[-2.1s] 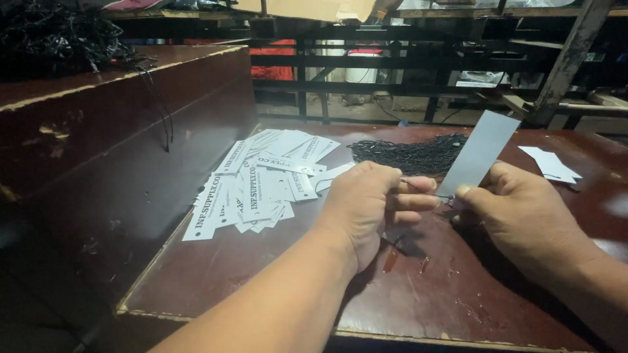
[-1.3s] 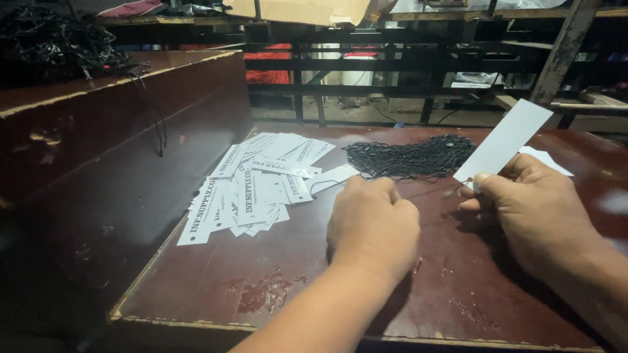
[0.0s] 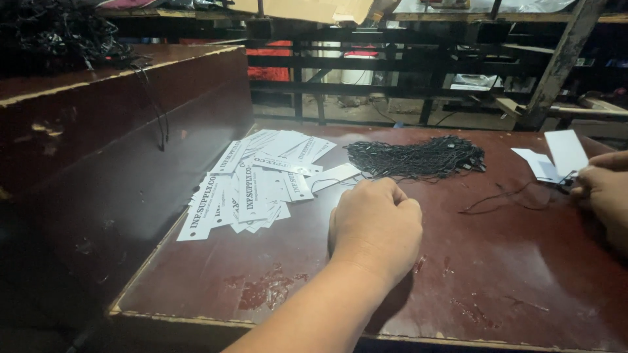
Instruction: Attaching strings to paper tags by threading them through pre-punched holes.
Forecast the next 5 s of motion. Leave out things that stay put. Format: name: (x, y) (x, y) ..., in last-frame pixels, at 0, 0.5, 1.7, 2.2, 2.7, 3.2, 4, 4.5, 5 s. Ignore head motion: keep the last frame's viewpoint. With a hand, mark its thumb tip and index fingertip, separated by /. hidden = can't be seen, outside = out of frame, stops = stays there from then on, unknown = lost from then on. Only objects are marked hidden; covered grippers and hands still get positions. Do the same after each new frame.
white paper tag: (567, 154) (546, 172) stops
black string: (510, 199) (526, 202) stops
right hand: (581, 174)/(579, 169) (571, 173)/(577, 162) (421, 181)/(417, 173) (411, 176)/(412, 179) (417, 174)/(421, 168) (436, 172)/(433, 170) (438, 190)/(434, 188) (423, 186)/(428, 184) (417, 188)/(419, 182)

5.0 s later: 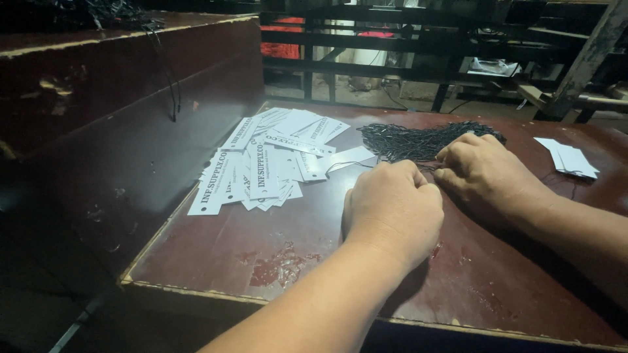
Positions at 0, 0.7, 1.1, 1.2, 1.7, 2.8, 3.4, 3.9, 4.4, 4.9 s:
black string: (430, 170) (438, 164) (447, 170) (478, 185) (493, 187) (444, 197) (444, 201) (441, 200) (442, 197) (437, 188)
left hand: (418, 190)/(425, 206) (416, 190)/(425, 206) (430, 196)/(420, 184) (417, 188)/(417, 191) (402, 167)/(411, 159) (451, 183)/(440, 207) (442, 188)/(438, 208) (444, 187)/(434, 175) (437, 185)/(438, 187) (427, 192)/(436, 164)
right hand: (434, 172)/(437, 166) (459, 157)/(464, 153) (470, 180)/(470, 175) (493, 161)/(490, 162) (521, 157)/(527, 148) (440, 209)/(429, 188) (446, 199)/(446, 188) (440, 215)/(422, 190) (445, 199)/(445, 213) (441, 206)/(439, 202)

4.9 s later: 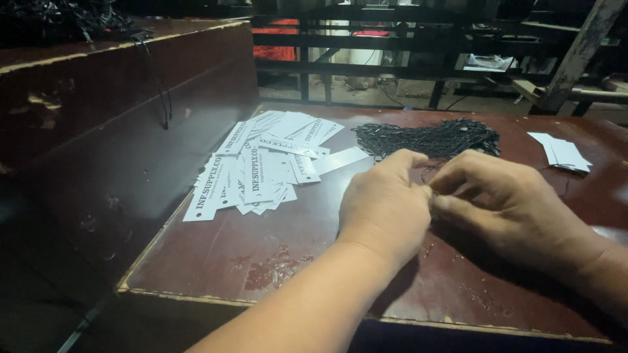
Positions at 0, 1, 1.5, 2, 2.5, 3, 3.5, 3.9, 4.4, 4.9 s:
white paper tag: (293, 146) (293, 146) (303, 133) (449, 196) (442, 208) (442, 210) (448, 210) (449, 210) (513, 220) (511, 226)
black string: (429, 186) (419, 193) (418, 193) (457, 176) (456, 177) (450, 178) (455, 175) (457, 174) (448, 181) (445, 184)
left hand: (419, 190)/(427, 163) (268, 145)/(267, 146) (278, 135)/(282, 137) (444, 223)/(449, 190) (461, 180)/(452, 166) (447, 197)/(462, 180) (450, 199)/(471, 189) (452, 202)/(473, 194) (441, 191)/(453, 194) (440, 188)/(440, 202)
right hand: (433, 204)/(432, 201) (446, 184)/(441, 196) (446, 185)/(439, 194) (460, 170)/(460, 182) (454, 177)/(453, 182) (449, 181)/(456, 192) (456, 176)/(455, 189) (457, 174)/(457, 185) (446, 206)/(449, 199) (451, 215)/(450, 203)

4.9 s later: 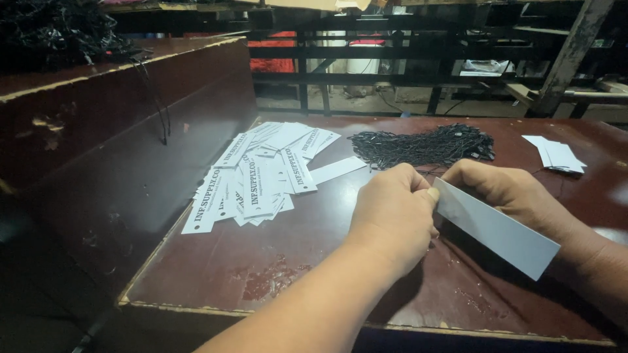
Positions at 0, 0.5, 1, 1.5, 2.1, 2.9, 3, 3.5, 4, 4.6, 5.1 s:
white paper tag: (496, 228) (483, 196) (556, 143) (592, 144) (597, 138) (604, 112) (599, 108) (591, 118) (541, 154) stops
black string: (436, 189) (428, 195) (472, 168) (512, 165) (519, 181) (523, 170) (523, 168) (533, 168) (513, 183) (496, 178) (536, 185)
left hand: (430, 193)/(431, 207) (410, 192)/(419, 197) (419, 200)/(422, 209) (404, 198)/(410, 203) (418, 207)/(424, 214) (418, 202)/(423, 210) (420, 202)/(423, 210) (423, 196)/(426, 203) (420, 200)/(426, 209) (415, 201)/(421, 209) (416, 203)/(422, 210)
right hand: (444, 219)/(443, 208) (442, 195)/(442, 218) (527, 130)/(489, 146) (577, 138)/(528, 149) (566, 147)/(563, 155) (571, 148)/(567, 146) (559, 156)/(556, 149) (576, 149)/(580, 149) (590, 148)/(607, 136) (523, 160)/(514, 159) (581, 175)/(573, 151)

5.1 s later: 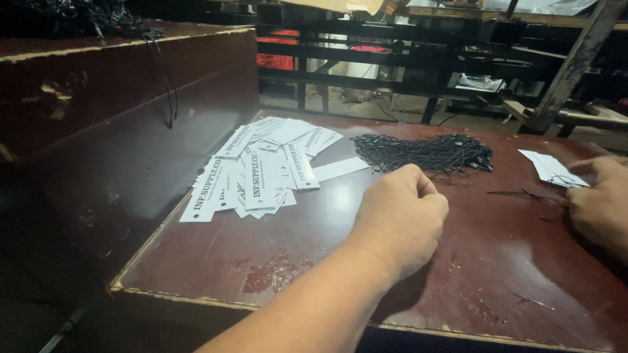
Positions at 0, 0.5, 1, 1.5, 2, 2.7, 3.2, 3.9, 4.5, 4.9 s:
black string: (540, 197) (530, 202) (513, 198) hidden hidden hidden hidden hidden hidden hidden
black string: hidden hidden hidden hidden (459, 185) (470, 203) (483, 212) (486, 189) (482, 180) (487, 200)
left hand: (426, 205)/(433, 213) (425, 205)/(430, 212) (426, 204)/(432, 211) (427, 204)/(434, 213) (429, 205)/(434, 213) (427, 205)/(433, 213) (467, 222)/(461, 226) (447, 223)/(421, 175) (417, 198)/(400, 170) (405, 222)/(438, 195)
right hand: (575, 192)/(568, 169) (554, 194)/(562, 195) (519, 188)/(513, 186) (486, 203)/(461, 176) (498, 210)/(480, 192) (502, 205)/(484, 199) (490, 215)/(496, 209) (518, 193)/(520, 203) (539, 189)/(539, 228) (518, 193)/(520, 198)

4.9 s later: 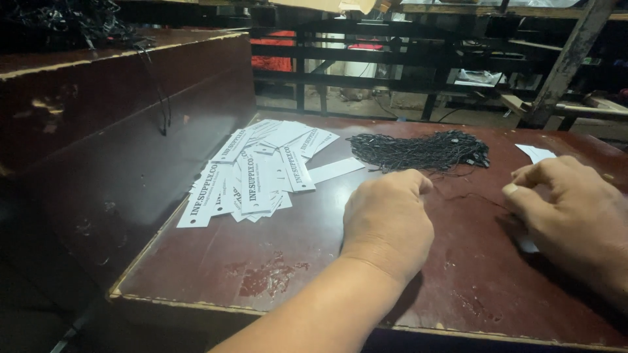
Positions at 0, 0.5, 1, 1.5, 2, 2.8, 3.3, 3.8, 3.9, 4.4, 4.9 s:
black string: (471, 197) (463, 201) (453, 205) (455, 208) (454, 208) (455, 208) (455, 209) (465, 197) stops
left hand: (397, 220)/(430, 193) (421, 193)/(422, 206) (439, 193)/(433, 219) (448, 194)/(433, 219) (444, 197)/(433, 220) (444, 199)/(433, 217) (443, 198)/(433, 214) (389, 184)/(391, 195) (347, 173)/(350, 169) (287, 181)/(289, 179) (310, 176)/(298, 181)
right hand: (511, 188)/(514, 193) (471, 213)/(467, 189) (440, 220)/(445, 204) (444, 223)/(449, 216) (439, 226)/(448, 219) (444, 226)/(450, 221) (443, 223)/(451, 221) (466, 199)/(464, 210) (466, 198)/(464, 210) (465, 198)/(463, 209) (466, 197)/(464, 204)

